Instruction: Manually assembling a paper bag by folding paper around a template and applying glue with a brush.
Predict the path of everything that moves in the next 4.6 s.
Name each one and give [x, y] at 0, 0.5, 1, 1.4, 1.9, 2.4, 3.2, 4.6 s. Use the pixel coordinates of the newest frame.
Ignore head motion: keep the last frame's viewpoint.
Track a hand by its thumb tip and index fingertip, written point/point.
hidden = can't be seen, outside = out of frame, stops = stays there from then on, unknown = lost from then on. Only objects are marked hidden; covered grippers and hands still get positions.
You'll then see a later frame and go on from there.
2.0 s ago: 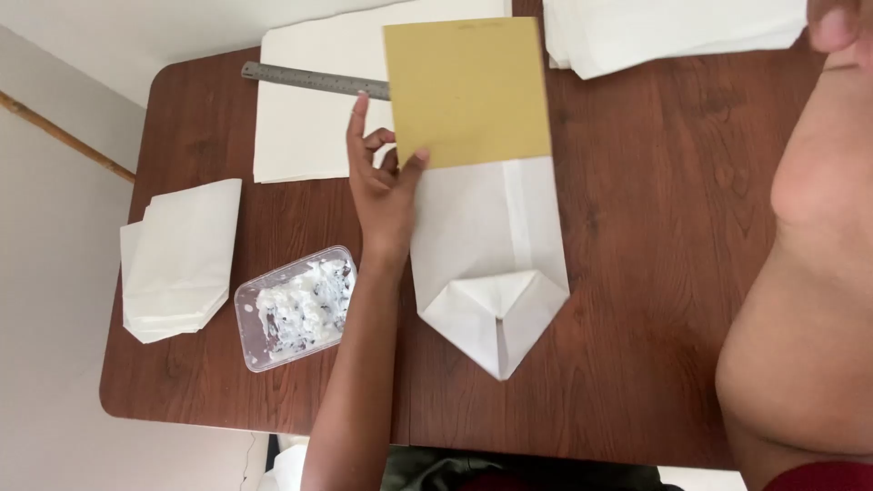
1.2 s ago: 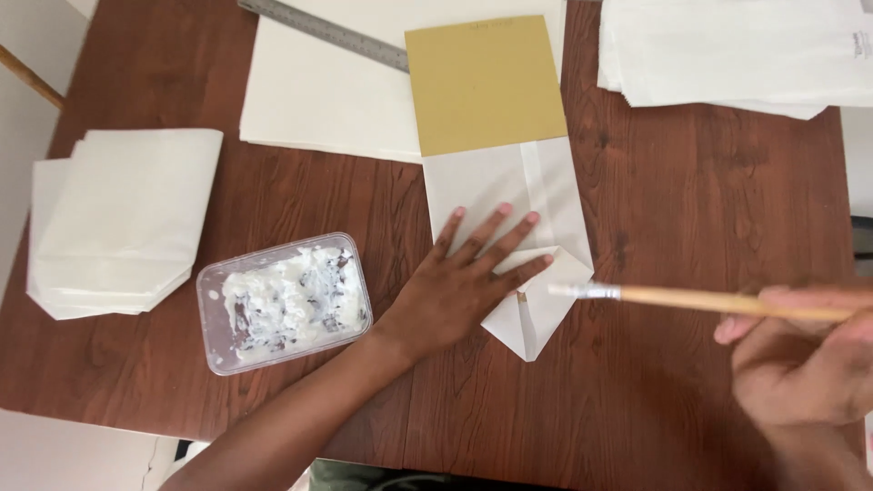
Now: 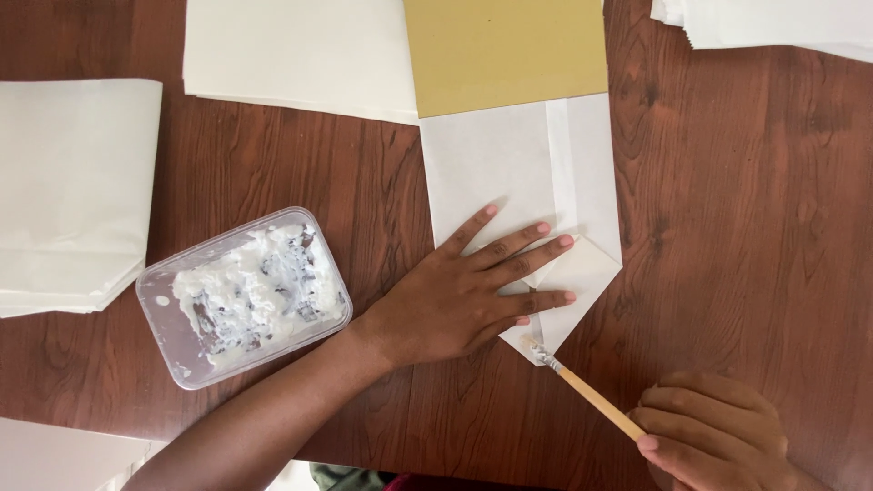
wooden glue brush: [634, 431] [715, 392] [653, 426] [722, 358] [641, 425] [732, 366] [684, 445] [693, 439]
left hand: [535, 316]/[580, 294] [533, 314]/[579, 295] [533, 314]/[578, 293] [534, 314]/[581, 294] [534, 315]/[579, 294] [536, 315]/[586, 294] [534, 313]/[583, 288] [530, 300]/[568, 250]
right hand: [637, 432]/[641, 440] [738, 412]/[695, 380] [697, 484]/[668, 434] [771, 350]/[705, 352] [662, 479]/[656, 442] [756, 361]/[700, 355] [743, 487]/[687, 446] [741, 484]/[681, 430]

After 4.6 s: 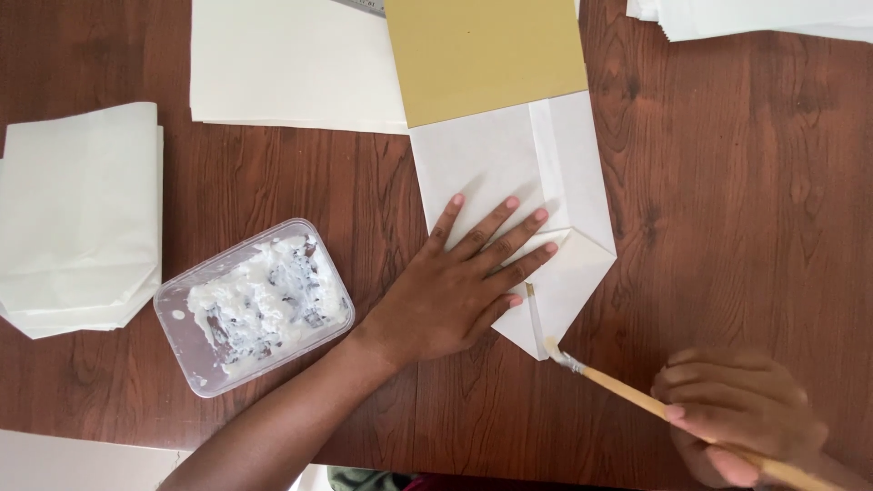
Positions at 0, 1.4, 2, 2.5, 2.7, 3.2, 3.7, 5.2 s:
white paper bag: [514, 213] [527, 256] [582, 195] [531, 266] [520, 272] [514, 325] [525, 367] [526, 362]
yellow cardboard template: [487, 57] [487, 57] [487, 57] [487, 57] [487, 57] [510, 137] [526, 189] [531, 188]
wooden glue brush: [689, 421] [670, 221] [252, 229] [291, 200] stops
left hand: [523, 294]/[556, 244] [542, 328]/[545, 312] [632, 255]/[632, 237] [548, 319]/[552, 328] [523, 336]/[519, 344] [478, 477]/[482, 422] [489, 471]/[484, 468] [492, 478]/[481, 482]
right hand: [737, 463]/[680, 414] [758, 208]/[729, 244] [246, 232]/[259, 226] [506, 239]/[498, 216] [565, 343]/[555, 329] [557, 475]/[567, 412] [562, 474]/[571, 476] [559, 471]/[567, 478]

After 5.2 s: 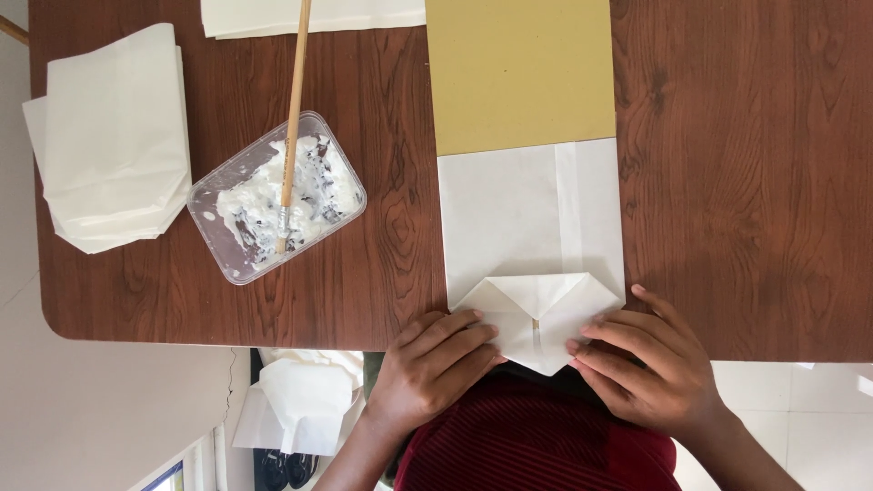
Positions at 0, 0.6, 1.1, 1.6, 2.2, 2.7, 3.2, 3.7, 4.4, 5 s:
left hand: [502, 349]/[491, 352] [516, 347]/[497, 337] [516, 325]/[501, 325] [519, 314]/[508, 315] [527, 307]/[511, 313] [526, 304]/[510, 312] [526, 300]/[510, 311] [527, 293]/[509, 311] [524, 295]/[509, 284] [525, 296]/[508, 269]
right hand: [570, 350]/[578, 352] [571, 336]/[583, 346] [563, 321]/[571, 325] [557, 309]/[566, 315] [560, 304]/[566, 311] [557, 304]/[566, 309] [555, 301]/[566, 306] [552, 299]/[565, 306] [542, 300]/[578, 294] [567, 326]/[599, 295]

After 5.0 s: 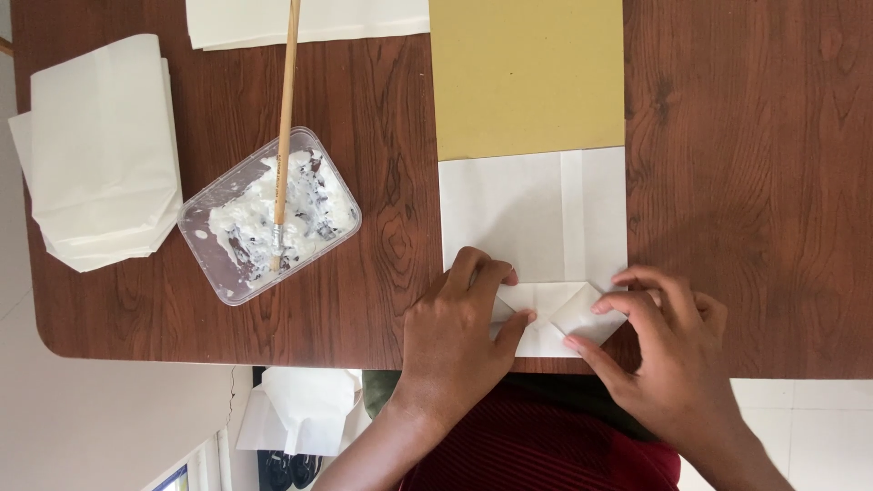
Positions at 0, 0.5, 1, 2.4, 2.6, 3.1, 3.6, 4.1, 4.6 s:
left hand: [525, 314]/[508, 287] [526, 314]/[503, 287] [528, 315]/[499, 287] [526, 317]/[498, 283] [520, 316]/[498, 283] [501, 346]/[489, 284] [503, 353]/[481, 283] [500, 353]/[479, 284] [501, 354]/[483, 293]
right hand: [569, 344]/[601, 313] [575, 348]/[603, 310] [546, 324]/[582, 288] [522, 357]/[550, 186] [488, 366]/[507, 201] [509, 343]/[545, 193] [533, 327]/[563, 176] [517, 336]/[529, 179] [572, 312]/[570, 295]

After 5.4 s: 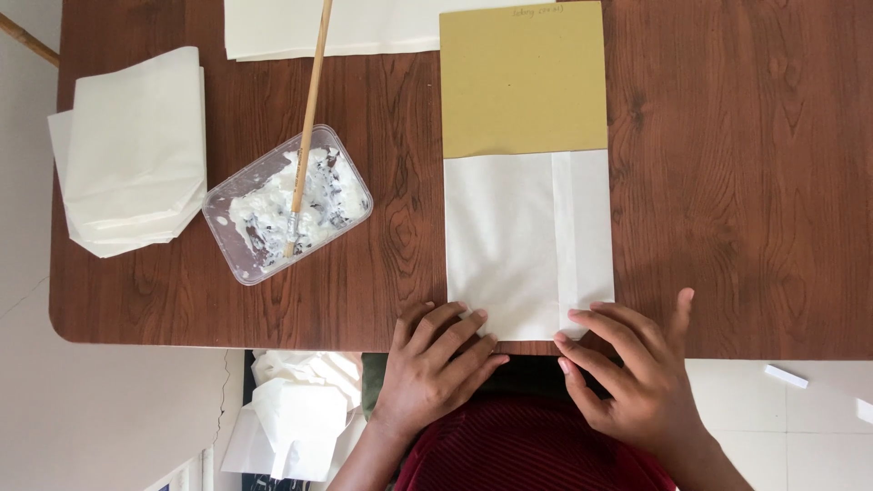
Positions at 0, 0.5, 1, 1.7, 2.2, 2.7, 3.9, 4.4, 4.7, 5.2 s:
white paper bag: [529, 248] [536, 289] [539, 316] hidden hidden [686, 227] [90, 132] [120, 143] [121, 151] [121, 151]
yellow cardboard template: [524, 85] [514, 125] [503, 138] [339, 133] [511, 155] [586, 161] stops
left hand: [507, 352]/[492, 341] [507, 381]/[511, 382] [420, 321]/[407, 255] [235, 129]/[251, 131] [459, 127]/[413, 112] outside/[556, 428] [57, 218]/[83, 253] [47, 205]/[31, 216] [14, 184]/outside [242, 31]/[231, 7]
right hand: [565, 352]/[561, 348] [543, 409]/[548, 430] [555, 417]/[553, 370] unknown

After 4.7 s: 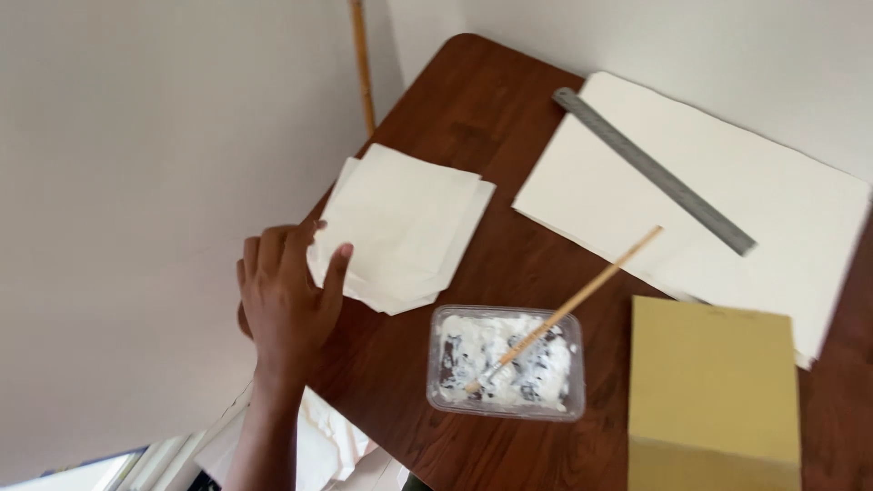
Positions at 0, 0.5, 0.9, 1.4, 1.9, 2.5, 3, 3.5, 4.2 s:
yellow cardboard template: [715, 402] [715, 402] [715, 402] [715, 402] [715, 402] [715, 402] [715, 402] [715, 402] outside
steel ruler: [653, 172] [653, 172] [657, 170] [648, 176] [676, 165] [704, 128] [679, 152] [657, 174] [657, 174]
white paper sheet: [696, 205] [696, 205] [696, 205] [696, 205] [697, 219] [748, 220] outside outside outside
left hand: [351, 245]/[323, 228] [568, 225]/[571, 205] [633, 195]/[674, 177] [657, 199]/[666, 186] [691, 182]/[698, 162] [705, 141]/[721, 121] [691, 167]/[705, 155] outside outside

